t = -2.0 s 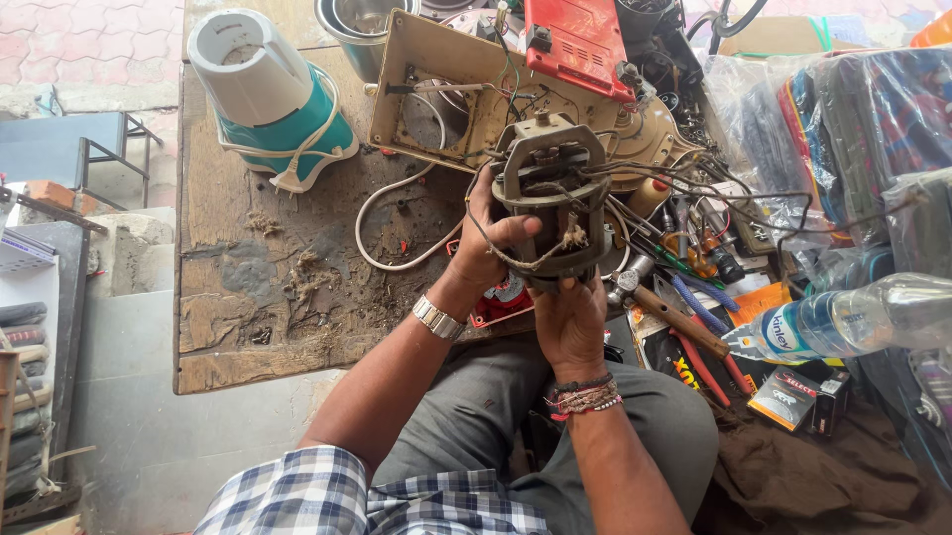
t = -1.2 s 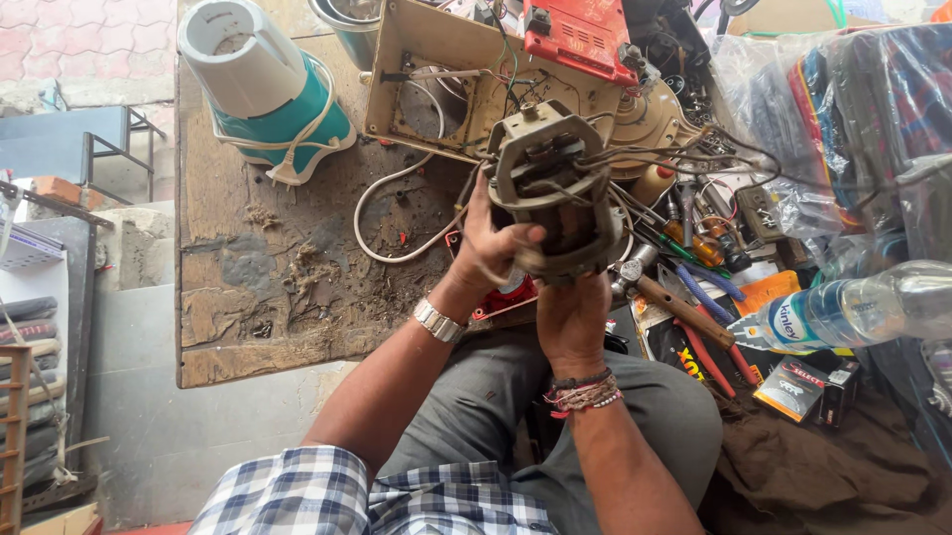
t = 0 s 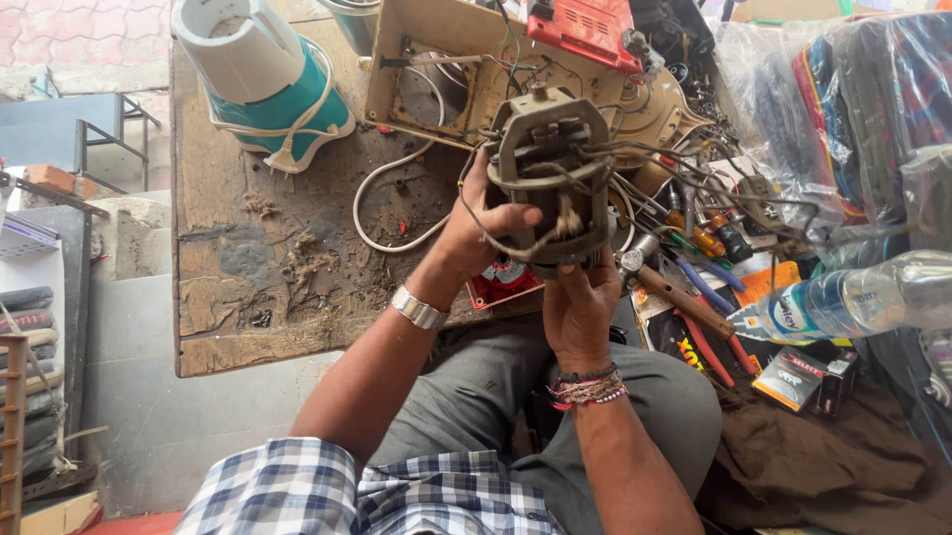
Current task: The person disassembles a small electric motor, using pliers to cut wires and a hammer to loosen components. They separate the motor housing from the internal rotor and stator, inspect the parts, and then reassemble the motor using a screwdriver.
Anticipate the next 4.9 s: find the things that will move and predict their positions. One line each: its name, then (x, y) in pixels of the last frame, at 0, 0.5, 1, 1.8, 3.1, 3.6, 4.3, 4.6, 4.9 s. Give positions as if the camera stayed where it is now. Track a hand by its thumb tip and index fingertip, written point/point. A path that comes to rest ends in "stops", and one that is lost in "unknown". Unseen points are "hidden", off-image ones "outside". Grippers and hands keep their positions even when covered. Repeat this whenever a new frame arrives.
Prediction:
small electric motor with wires: (552, 181) (535, 174) (541, 181) (541, 186) (537, 192) (523, 195) (495, 196) (510, 207) (515, 212)
left hand: (528, 217)/(524, 142) (477, 173)/(508, 135) (505, 176)/(542, 153) (512, 190)/(524, 139) (514, 208)/(511, 142) (497, 210)/(497, 145) (493, 220)/(476, 155) (525, 241)/(492, 165) (531, 249)/(497, 163)
right hand: (567, 260)/(577, 217) (540, 262)/(568, 216) (548, 260)/(583, 230) (538, 265)/(571, 225) (525, 272)/(552, 226) (518, 271)/(549, 232) (548, 251)/(564, 196) (548, 248)/(546, 213) (552, 251)/(551, 214)

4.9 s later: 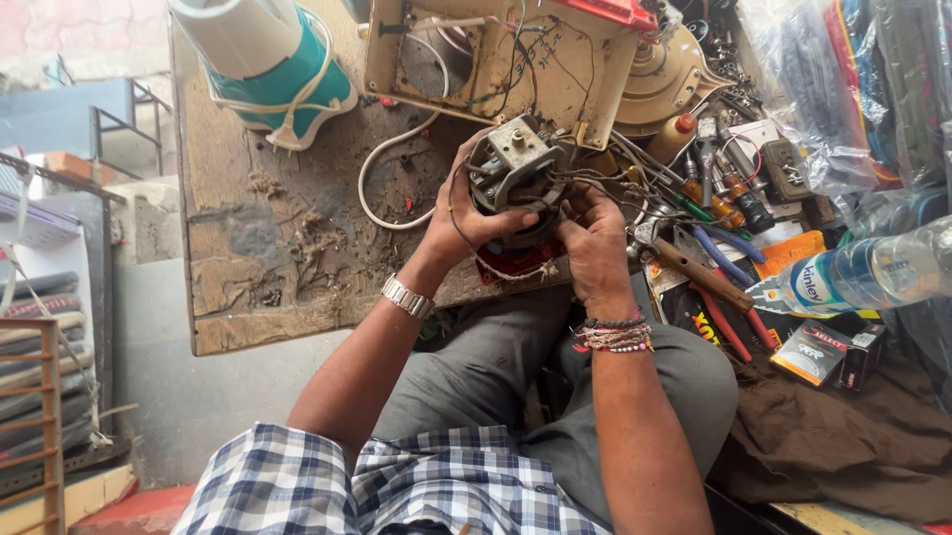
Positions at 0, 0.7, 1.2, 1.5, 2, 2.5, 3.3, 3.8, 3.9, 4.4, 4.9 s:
red-handled pliers: (730, 315) (730, 315) (730, 315) (730, 315) (730, 315) (730, 315) (730, 315) (730, 315) (730, 315) (727, 319) (784, 381)
left hand: (533, 221)/(495, 132) (525, 247)/(478, 148) (450, 243)/(398, 208) (448, 240)/(396, 210) (445, 237)/(393, 209) (444, 242)/(393, 213) (450, 248)/(401, 213) (448, 242)/(409, 205) (448, 243)/(412, 207) (519, 174)/(514, 143) (537, 155)/(526, 149)
right hand: (556, 223)/(554, 184) (600, 222)/(591, 195) (729, 375)/(728, 360) (687, 469)/(682, 458) outside outside (613, 508)/(639, 491) (765, 295)/(768, 280) (772, 313)/(782, 289) (726, 335)/(764, 327) (827, 400)/(822, 436)

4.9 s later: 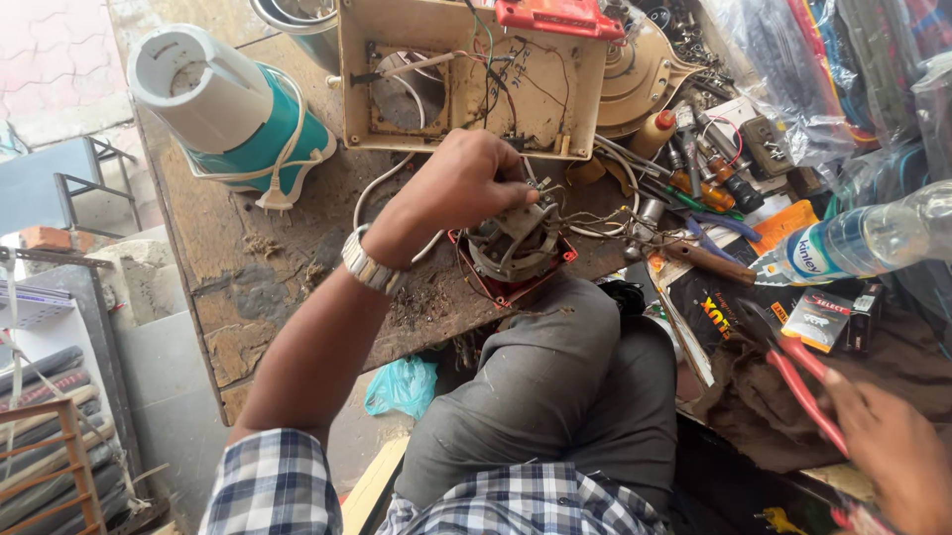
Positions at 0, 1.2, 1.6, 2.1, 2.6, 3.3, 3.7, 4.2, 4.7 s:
red-handled pliers: (791, 364) (751, 372) (753, 373) (612, 270) (621, 254) (540, 240) (580, 247) (586, 251) (599, 265)
left hand: (530, 198)/(517, 191) (527, 264)/(512, 282) (516, 266)/(515, 273) (524, 280)/(529, 267) (556, 322)/(553, 313) (537, 323)/(537, 313) (531, 323)/(534, 308) (534, 324)/(532, 313) (380, 254)/(382, 274)
right hand: (833, 375)/(830, 406) (721, 422)/(708, 422) (700, 414)/(697, 405) (569, 318)/(577, 300) (582, 304)/(580, 299) (530, 316)/(539, 270) (558, 303)/(565, 299) (551, 310)/(552, 309) (577, 320)/(584, 293)

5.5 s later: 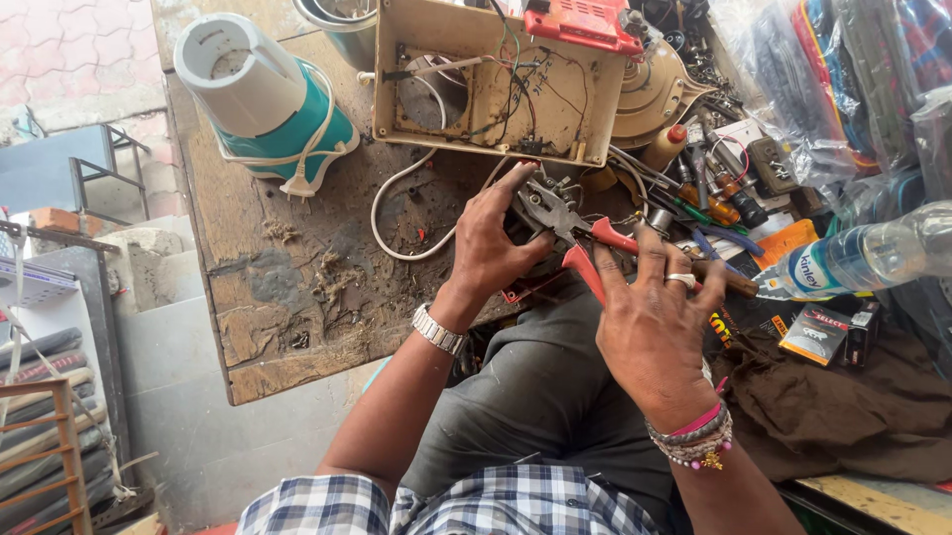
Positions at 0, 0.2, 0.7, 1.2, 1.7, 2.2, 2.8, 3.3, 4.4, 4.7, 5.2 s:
small electric motor with wires: (538, 220) (538, 216) (543, 229) (550, 228) (548, 223) (546, 223) (549, 225) (552, 233) stops
red-handled pliers: (583, 238) (581, 235) (604, 219) (759, 240) (776, 271) (771, 277) (767, 283) stops
black and orange screwdriver: (733, 192) (733, 192) (733, 192) (733, 192) (733, 192) (733, 192) (748, 168) (684, 138) (632, 168) (617, 139) (587, 143)
left hand: (544, 237)/(529, 165) (544, 238)/(529, 163) (545, 243)/(539, 170) (563, 238)/(548, 174) (562, 236)/(543, 168) (563, 236)/(541, 193) (566, 240)/(543, 182) (561, 256)/(549, 173) (554, 256)/(550, 196) stops
right hand: (616, 293)/(605, 250) (614, 295)/(595, 247) (646, 259)/(621, 228) (732, 299)/(743, 250) (759, 323)/(781, 289) (741, 198)/(754, 176) (750, 188)/(781, 170) (670, 111)/(755, 52) (650, 59)/(595, 106) (600, 114)/(664, 81) (567, 121)/(554, 72)

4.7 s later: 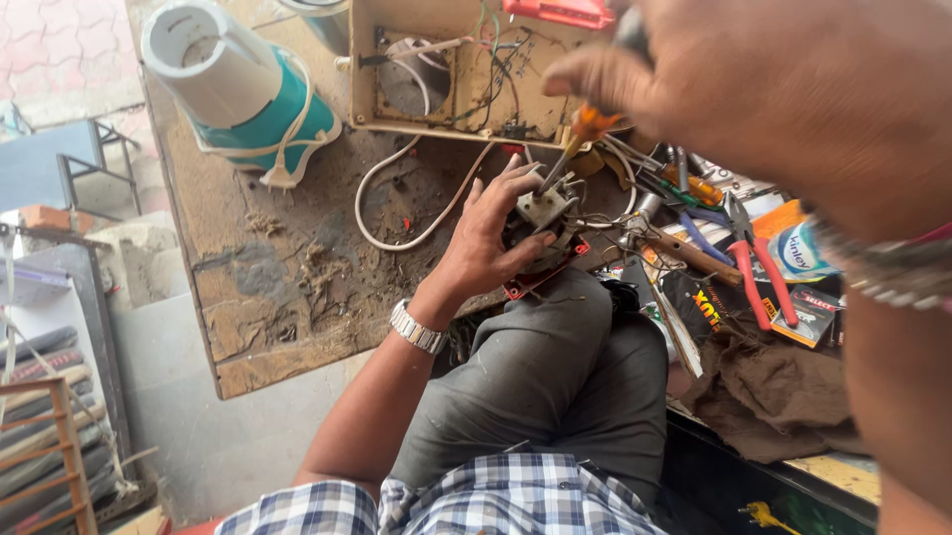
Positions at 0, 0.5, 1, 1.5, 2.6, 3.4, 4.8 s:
small electric motor with wires: (543, 220) (540, 221) (536, 221) (535, 224) (538, 223) (531, 219) (551, 164)
black and orange screwdriver: (595, 119) (561, 123) (568, 121) (836, 172) (756, 209) stops
left hand: (547, 245)/(540, 184) (545, 246)/(537, 184) (542, 242)/(534, 182) (536, 214)/(541, 193) (535, 210)/(533, 172) (485, 248)/(444, 178) (530, 177)/(495, 123)
right hand: (580, 95)/(646, 59) (545, 103)/(531, 52) (541, 108)/(530, 49) (855, 184)/(867, 183) (495, 368)/(497, 348) (531, 364)/(534, 346) (554, 266)/(650, 153)

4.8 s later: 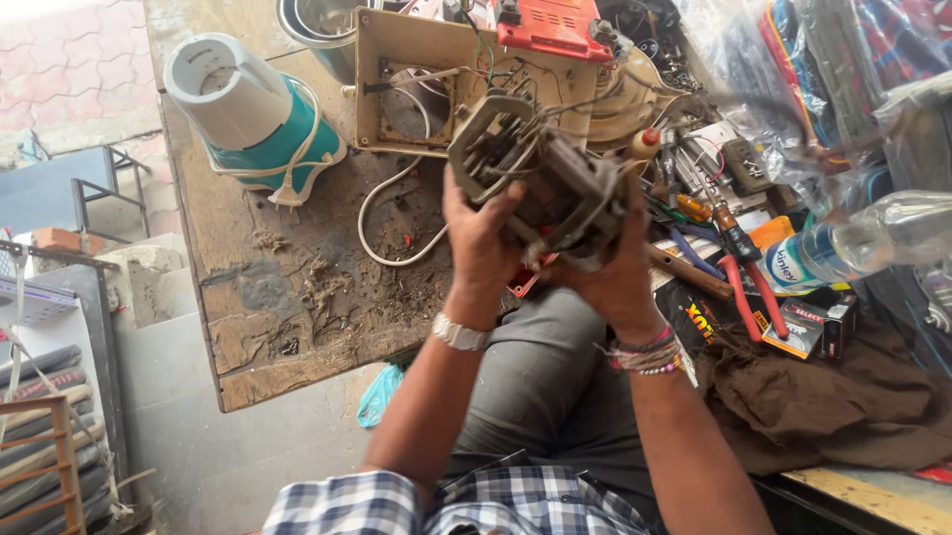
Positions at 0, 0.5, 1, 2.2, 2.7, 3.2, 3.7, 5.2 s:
small electric motor with wires: (535, 178) (608, 171) (547, 170) (535, 170) (549, 164) (544, 161) (534, 165) (567, 178)
left hand: (515, 189)/(484, 140) (532, 180)/(577, 151) (482, 186)/(533, 150) (474, 193)/(526, 149) (486, 186)/(542, 143) (483, 190)/(541, 147) (505, 187)/(548, 155) (511, 195)/(553, 160)
right hand: (540, 275)/(629, 169) (618, 229)/(707, 117) (553, 212)/(577, 123) (549, 207)/(552, 133) (567, 203)/(581, 123) (573, 210)/(570, 115) (540, 191)/(527, 163) (596, 219)/(611, 145)

